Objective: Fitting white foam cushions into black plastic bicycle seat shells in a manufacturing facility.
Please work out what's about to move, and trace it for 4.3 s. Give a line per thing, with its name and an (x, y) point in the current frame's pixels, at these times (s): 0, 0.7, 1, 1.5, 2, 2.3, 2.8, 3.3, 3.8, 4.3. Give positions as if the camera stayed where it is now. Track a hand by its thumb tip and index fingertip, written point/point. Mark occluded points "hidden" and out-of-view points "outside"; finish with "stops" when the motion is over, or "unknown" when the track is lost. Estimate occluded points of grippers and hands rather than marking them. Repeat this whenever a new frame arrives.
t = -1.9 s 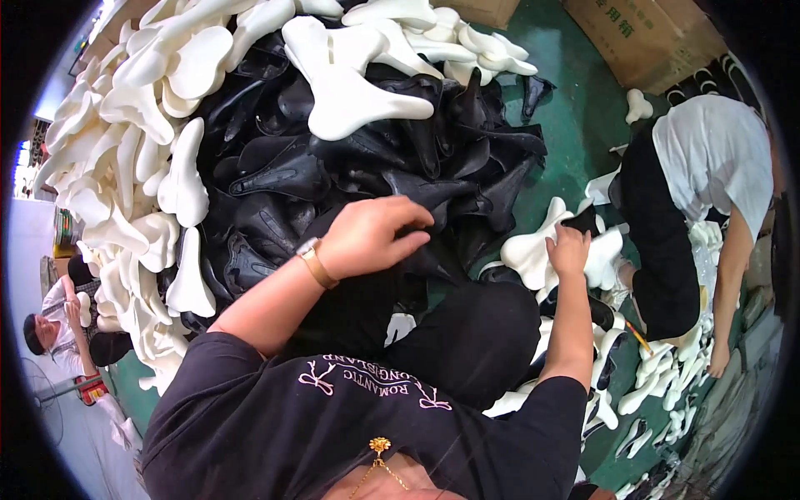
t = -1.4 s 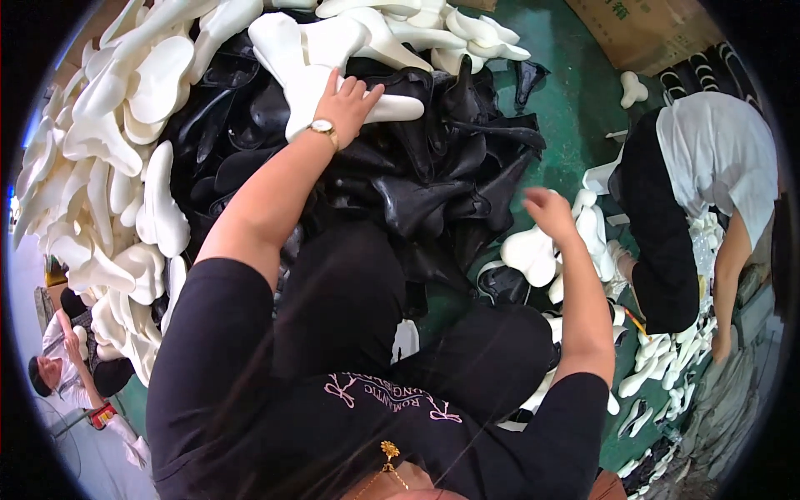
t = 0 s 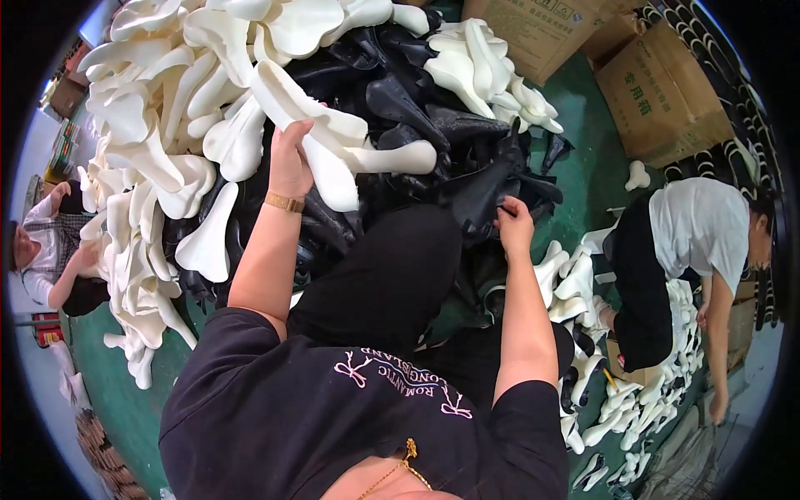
white foam cushion: (312, 131) (337, 133) (347, 137) (329, 147) (252, 158) (296, 179) (423, 221) (409, 269) (404, 279) (403, 268)
white foam cushion: (381, 157) (421, 164) (410, 166) (416, 171) (379, 160) stops
black plastic seat shell: (481, 197) hidden hidden hidden (451, 205) (449, 211) (509, 220) (454, 254) (446, 256) (447, 258)
left hand: (308, 122)/(311, 102) (309, 129)/(334, 87) (315, 136)/(347, 93) (289, 127)/(313, 98) (218, 130)/(235, 114) (254, 126)/(286, 117) (391, 145)/(429, 159) (423, 177)/(460, 186) (422, 182)/(461, 196) (449, 223)/(456, 208)
right hand: (495, 207)/(506, 195) (386, 178)/(385, 154) (395, 181)/(395, 162) (417, 164)/(420, 147) (461, 150)/(463, 139) (468, 222)/(471, 223) (553, 236)/(556, 219) (507, 267)/(510, 254) (500, 265)/(504, 254) (494, 251)/(500, 243)

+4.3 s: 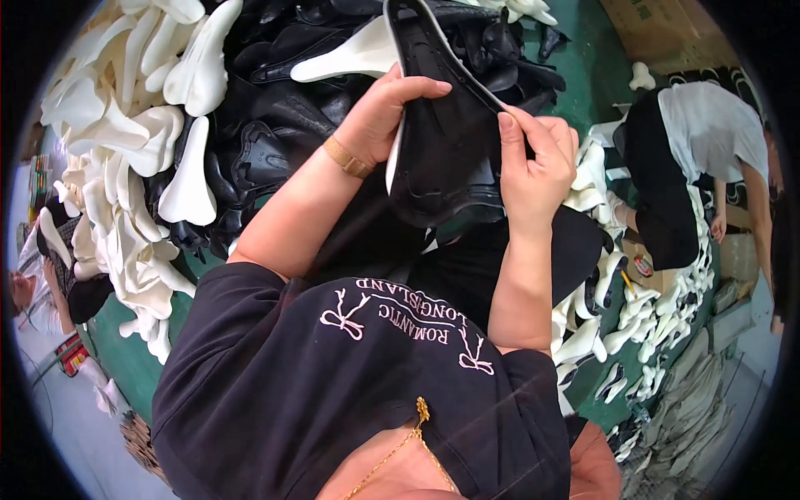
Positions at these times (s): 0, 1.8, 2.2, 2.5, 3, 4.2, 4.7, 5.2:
white foam cushion: (398, 150) (608, 225) (612, 258) (593, 219) hidden hidden hidden hidden
white foam cushion: (355, 56) (355, 56) (371, 58) (373, 60) (315, 53) (444, 116) (421, 118) (398, 127)
black plastic seat shell: (448, 131) (630, 233) (600, 238) (606, 217) hidden hidden hidden hidden
black plastic seat shell: hidden (467, 99) (467, 99) (467, 99) (475, 104) (494, 68) (490, 74) (455, 86)
left hand: (444, 88)/(450, 74) (327, 68)/(336, 69) (328, 67)/(335, 76) (338, 64)/(339, 68) (256, 27)/(297, 18) (405, 27)/(469, 38) (412, 29)/(471, 46) (419, 71)/(424, 52)
right hand: (502, 116)/(508, 107) (639, 265)/(629, 251) (604, 266)/(600, 262) (635, 180)/(639, 173) (462, 113)/(457, 122) (475, 169)/(488, 120) (422, 159)/(442, 107) (506, 142)/(544, 108)

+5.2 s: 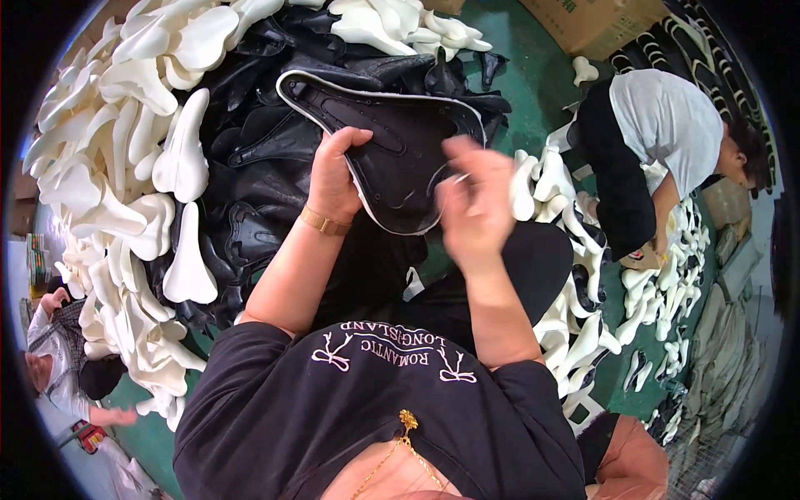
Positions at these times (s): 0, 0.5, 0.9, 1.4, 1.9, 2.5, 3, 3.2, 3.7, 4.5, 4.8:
white foam cushion: (362, 187) (384, 206) (550, 269) (551, 305) (575, 284) hidden hidden hidden hidden hidden hidden
black plastic seat shell: (394, 144) (445, 182) (592, 261) (568, 315) (597, 292) (586, 296) (585, 293) (584, 291) stops
white foam cushion: (182, 150) (182, 150) (182, 150) (182, 150) (182, 150) (182, 150) (176, 148) (183, 153) (192, 212) (269, 153) (359, 139)
black plastic seat shell: hidden hidden hidden hidden hidden hidden (263, 193) (263, 193) (291, 156) (360, 82) (489, 29)
left hand: (366, 136)/(368, 117) (331, 86)/(351, 77) (448, 146)/(457, 120) outside outside (404, 328)/(439, 311) (203, 132)/(175, 124) (203, 148)/(178, 131) (146, 205)/(172, 191) (271, 165)/(250, 122) (364, 168)/(350, 109)
right hand: (446, 180)/(470, 140) (455, 214)/(452, 191) (582, 294)/(577, 282) (558, 330)/(553, 323) (584, 304)/(575, 303) (549, 300)/(543, 299) (590, 224)/(587, 220) (566, 154)/(565, 145) (302, 217)/(297, 186) (389, 116)/(385, 89) (455, 139)/(477, 102)

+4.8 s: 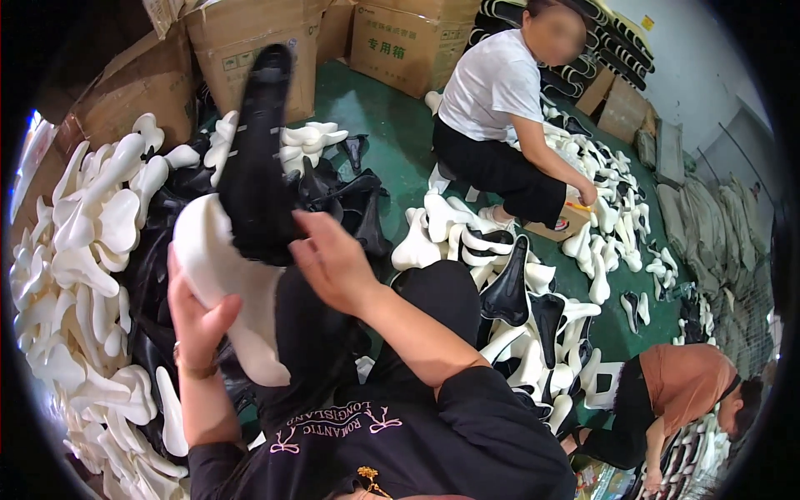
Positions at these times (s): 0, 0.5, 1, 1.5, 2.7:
white foam cushion: (231, 281) (320, 297) (302, 319) (298, 320) (293, 325)
black plastic seat shell: (259, 169) (406, 230) (310, 300) (305, 302) (292, 295)
left hand: (237, 300)/(223, 261) (286, 257)/(313, 259) (277, 251)/(311, 247) (274, 254)/(309, 250) (291, 258)/(287, 247)
right hand: (296, 248)/(296, 214) (453, 232)/(452, 223) (373, 282)/(372, 270) (368, 284)/(368, 271) (336, 259)/(333, 249)

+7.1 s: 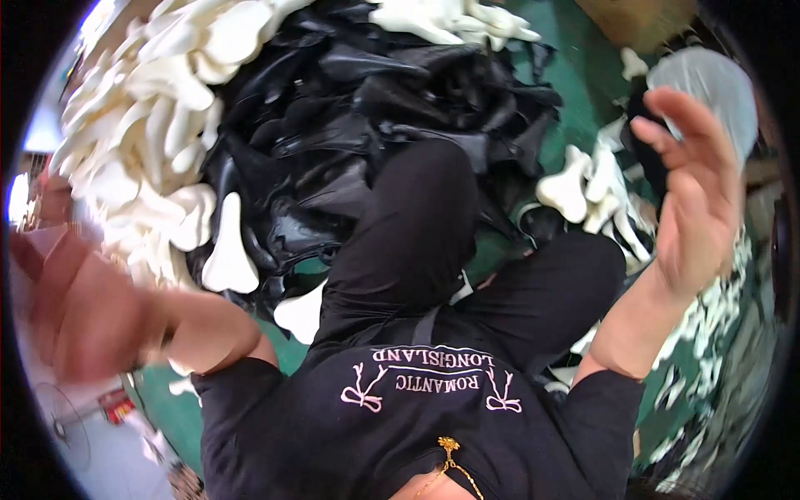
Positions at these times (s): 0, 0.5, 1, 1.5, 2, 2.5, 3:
white foam cushion: (229, 254) (228, 243) (208, 240) (349, 205) (431, 203) (408, 218) (406, 200)
black plastic seat shell: (444, 140) (444, 140) (456, 130) (526, 82) (488, 226) (399, 233) (439, 216)
left hand: (76, 195)/(82, 153) (253, 237)/(227, 219) (199, 225)/(180, 230) (277, 139)/(332, 135) (373, 118)/(428, 129) (391, 120)/(444, 127) (439, 134)/(452, 124)
right hand: (688, 184)/(689, 93) (494, 172)/(501, 169) (480, 162)/(481, 164) (596, 125)/(604, 110) (573, 210)/(571, 188) (523, 214)/(519, 192) (512, 180)/(511, 169)

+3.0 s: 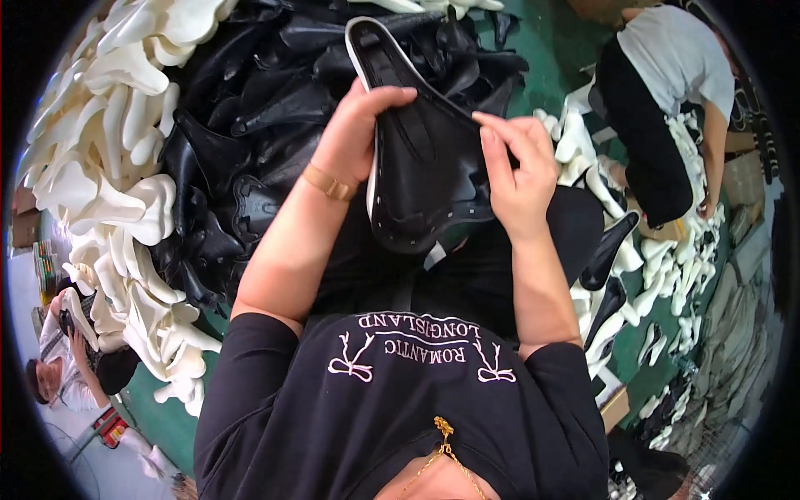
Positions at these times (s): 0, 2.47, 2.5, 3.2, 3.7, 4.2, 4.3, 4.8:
white foam cushion: hidden (202, 156) (204, 157) (237, 157) (212, 131) (286, 121) (299, 125) (355, 175)
white foam cushion: hidden (141, 127) (141, 127) (194, 136) (198, 165) stops
black plastic seat shell: (353, 67) (353, 67) (353, 67) (353, 67) (366, 66) (430, 106) (423, 108) (434, 125)
left hand: (405, 92)/(417, 82) (213, 222)/(203, 218) (211, 223)/(200, 219) (240, 167)/(216, 171) (154, 173)/(172, 151) (197, 104)/(241, 72) (203, 98)/(252, 68) (278, 102)/(333, 101)
right hand: (483, 132)/(482, 120) (379, 108)/(371, 106) (362, 120)/(353, 120) (345, 123)/(345, 124) (391, 53)/(400, 47) (466, 129)/(473, 99) (450, 134)/(450, 111) (459, 122)/(449, 128)

